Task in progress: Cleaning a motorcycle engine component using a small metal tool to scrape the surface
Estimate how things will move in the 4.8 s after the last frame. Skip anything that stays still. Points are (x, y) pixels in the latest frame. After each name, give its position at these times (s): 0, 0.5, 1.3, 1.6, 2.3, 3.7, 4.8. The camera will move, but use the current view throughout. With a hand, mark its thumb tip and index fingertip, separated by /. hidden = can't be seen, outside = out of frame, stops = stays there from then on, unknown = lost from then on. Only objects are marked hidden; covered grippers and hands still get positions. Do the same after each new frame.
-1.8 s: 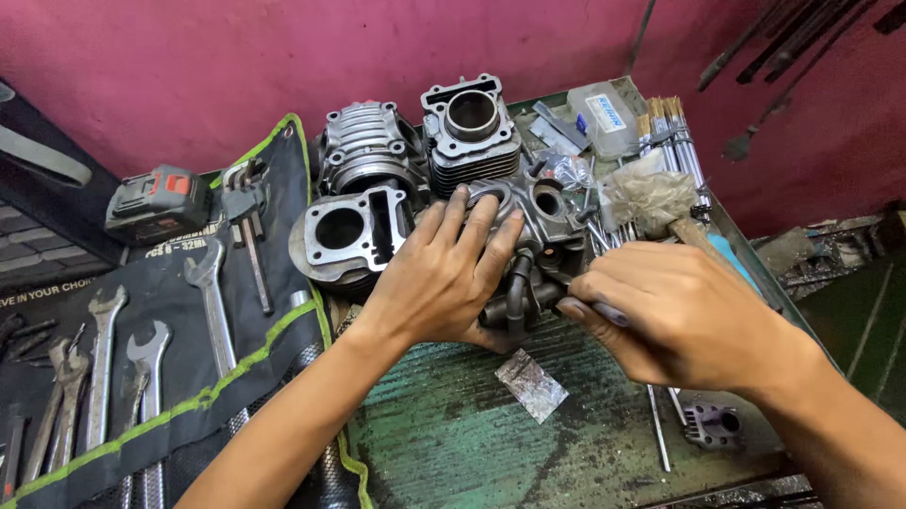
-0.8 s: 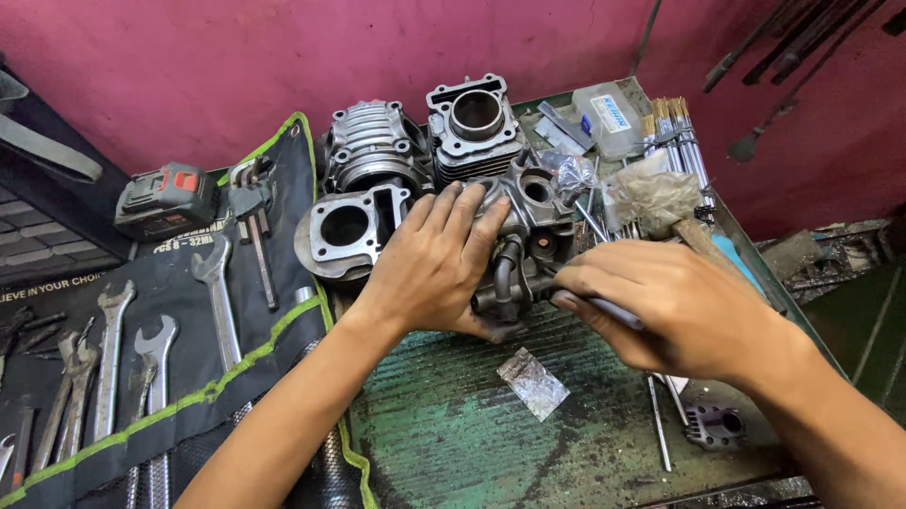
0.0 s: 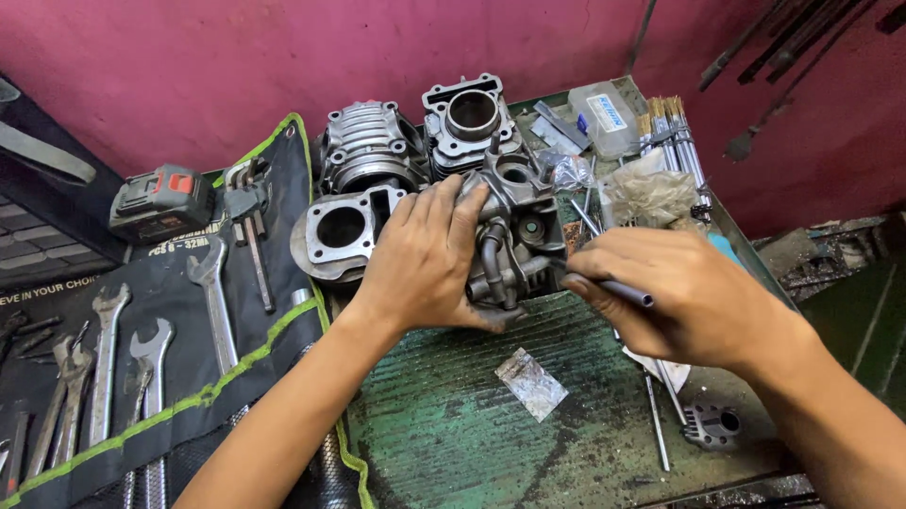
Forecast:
slim metal scraping tool: (602, 281) (591, 285) (602, 281) (600, 278) (602, 281) (593, 300) (598, 275)
left hand: (514, 334)/(477, 187) (522, 337)/(492, 193) (520, 345)/(501, 199) (522, 344)/(501, 198) stops
right hand: (577, 288)/(574, 276) (571, 292)/(575, 287) (584, 286)/(583, 279) (581, 290)/(592, 283) (591, 296)/(579, 283) (574, 309)/(586, 299) (592, 283)/(570, 267)

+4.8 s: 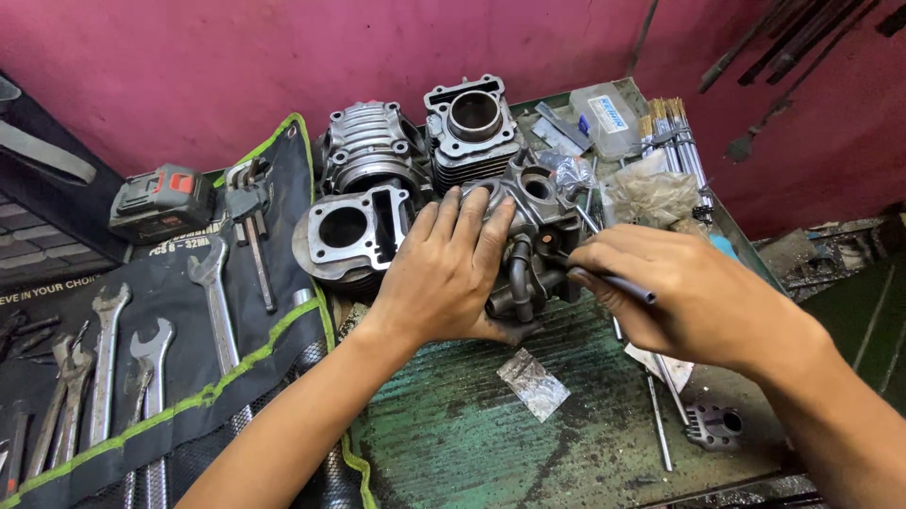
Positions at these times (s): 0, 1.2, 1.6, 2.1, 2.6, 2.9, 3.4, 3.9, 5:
slim metal scraping tool: (602, 276) (636, 310) (613, 290) (632, 288) (617, 291) (612, 303) (628, 279) (615, 281) (637, 270)
left hand: (532, 345)/(506, 199) (532, 344)/(508, 198) (534, 346)/(506, 194) (536, 344)/(502, 192) (538, 344)/(504, 192) (536, 340)/(503, 195) (531, 344)/(503, 194) (533, 342)/(503, 194) (510, 355)/(509, 206)
right hand: (596, 284)/(574, 268) (589, 314)/(581, 304) (579, 304)/(574, 286) (599, 288)/(582, 271) (580, 297)/(571, 282) (573, 307)/(565, 304) (588, 278)/(580, 275) (581, 288)/(574, 277) (601, 281)/(591, 263)

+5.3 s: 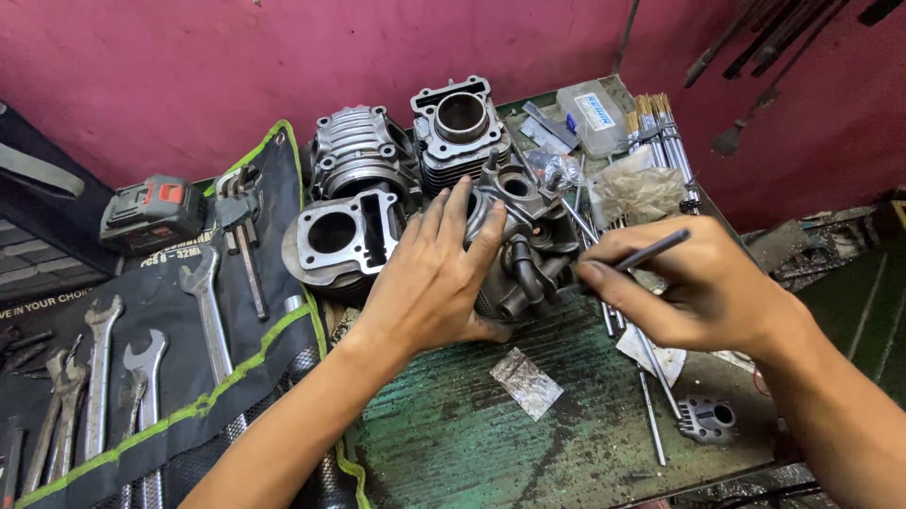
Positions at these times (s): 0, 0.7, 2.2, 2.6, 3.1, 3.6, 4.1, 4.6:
grey engine cylinder head with pipes: (507, 245) (475, 220) (504, 236) (508, 235) (500, 230) (491, 228) (494, 230) (499, 232)
slim metal scraping tool: (630, 260) (640, 223) (598, 307) (604, 320) (581, 313) (567, 330) (554, 321) (556, 330)
left hand: (506, 346)/(499, 203) (512, 315)/(441, 154) (527, 322)/(483, 190) (532, 327)/(493, 193) (526, 316)/(476, 189) (525, 304)/(460, 183) (521, 306)/(466, 185) (524, 316)/(476, 190)
right hand: (588, 276)/(584, 270) (604, 226)/(590, 211) (569, 304)/(558, 292) (584, 317)/(560, 289) (575, 313)/(547, 278) (573, 332)/(541, 300) (553, 319)/(528, 289) (546, 325)/(523, 295)

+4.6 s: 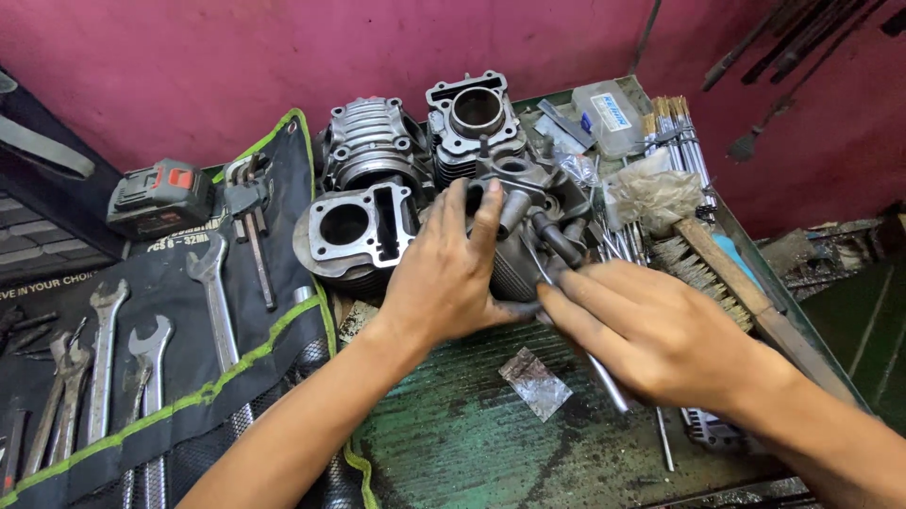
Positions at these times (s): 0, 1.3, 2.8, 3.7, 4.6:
slim metal scraping tool: (580, 332) (645, 310) (639, 255) (654, 241) (629, 256)
right hand: (570, 326)/(547, 295) (593, 294)/(587, 275) (597, 253)/(586, 247) (622, 244)/(605, 226) (596, 263)/(583, 244)

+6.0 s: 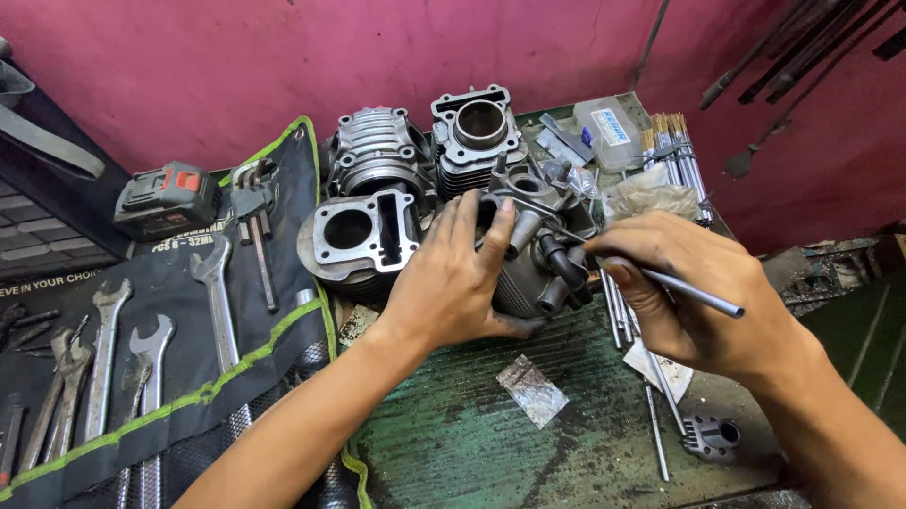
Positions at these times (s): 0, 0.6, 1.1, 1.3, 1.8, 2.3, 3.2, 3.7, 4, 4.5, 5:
slim metal scraping tool: (654, 274) (684, 240) (656, 220) (668, 193) (644, 218) (647, 219) (684, 205) (653, 200) (673, 179) (686, 206) (667, 196)
right hand: (617, 273)/(595, 251) (653, 234)/(641, 220) (615, 223)/(612, 213) (626, 191)/(622, 185) (606, 216)/(604, 213) (608, 216)/(607, 214) (641, 189)/(627, 193) (618, 195)/(616, 200) (637, 173)/(637, 182) (640, 195)/(634, 198) (627, 194)/(623, 194)

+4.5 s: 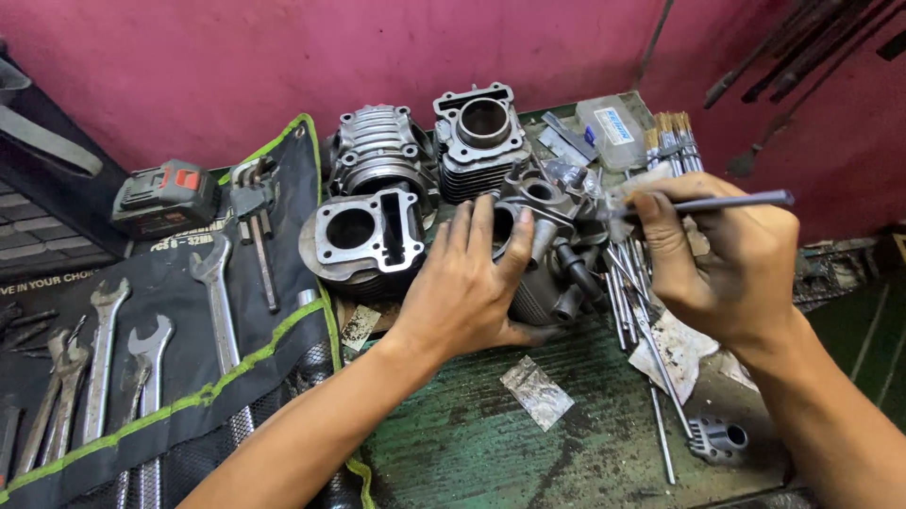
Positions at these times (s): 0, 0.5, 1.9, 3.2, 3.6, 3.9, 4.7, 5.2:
slim metal scraping tool: (697, 205) (676, 195) (707, 200) (674, 209) (658, 225) (652, 222) (665, 219) (668, 220)
right hand: (649, 194)/(642, 197) (635, 193)/(631, 193) (660, 192)/(643, 191) (634, 200)/(629, 198) (619, 217)/(619, 212) (618, 217)/(627, 207) (619, 215)/(630, 206) (618, 208)/(634, 217)

